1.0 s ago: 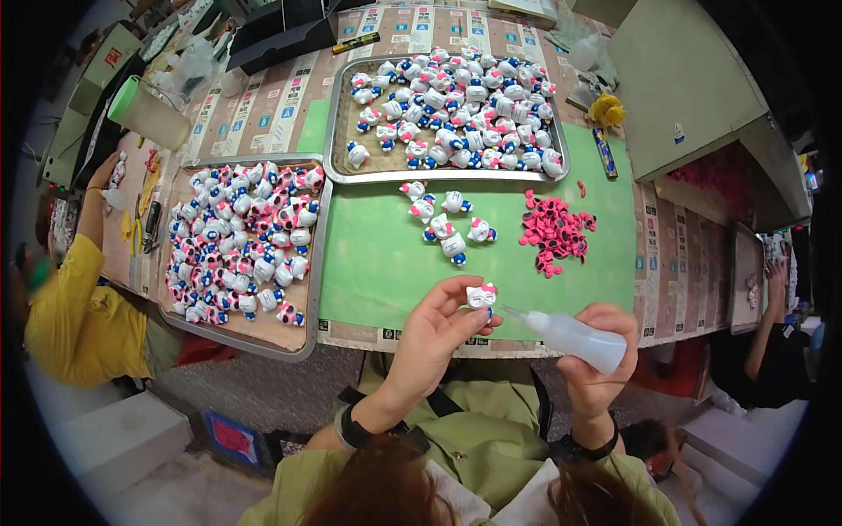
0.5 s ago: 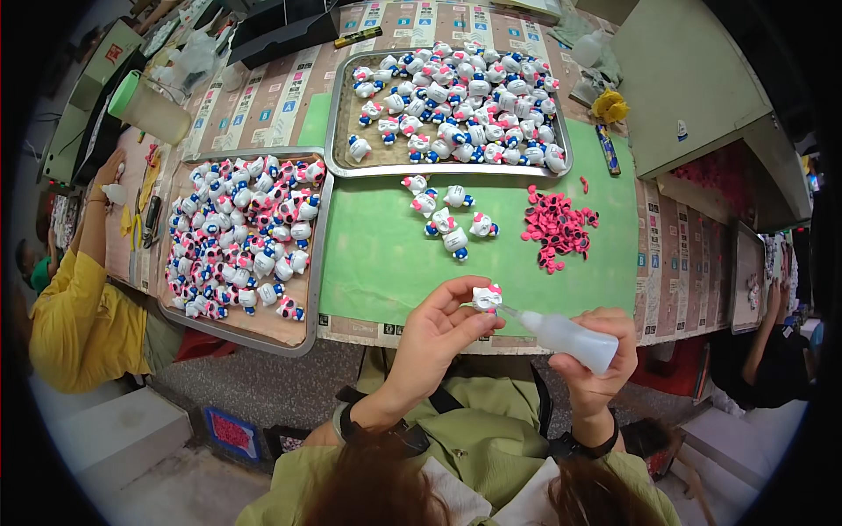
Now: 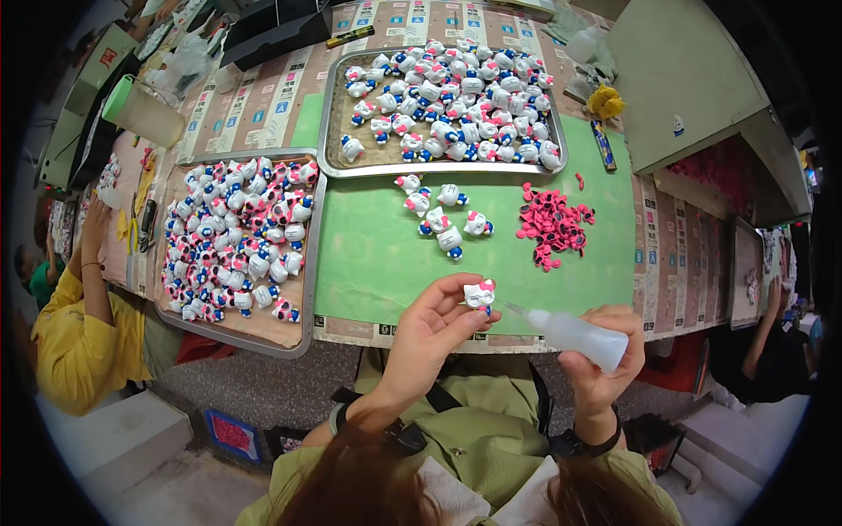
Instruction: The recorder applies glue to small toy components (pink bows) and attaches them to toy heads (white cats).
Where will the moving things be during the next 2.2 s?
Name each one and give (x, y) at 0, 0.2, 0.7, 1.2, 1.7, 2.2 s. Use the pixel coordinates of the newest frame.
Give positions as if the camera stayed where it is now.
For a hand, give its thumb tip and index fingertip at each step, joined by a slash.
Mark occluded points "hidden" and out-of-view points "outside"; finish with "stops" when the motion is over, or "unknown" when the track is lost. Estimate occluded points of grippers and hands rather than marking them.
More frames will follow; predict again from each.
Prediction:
white cat toy figure: (480, 295) (482, 296) (468, 291) (467, 289) (519, 315) (508, 314)
translucent plastic glue bottle: (581, 338) (579, 337) (629, 290) (634, 230) stops
left hand: (480, 316)/(477, 280) (481, 315)/(480, 279) (471, 311)/(468, 275) (468, 308)/(463, 274) (511, 329)/(518, 298) (505, 332)/(510, 301)
right hand: (550, 361)/(593, 321) (550, 359)/(592, 319) (616, 301)/(632, 286) (587, 276)/(603, 265) (541, 283)/(538, 273) (532, 300)/(530, 284)

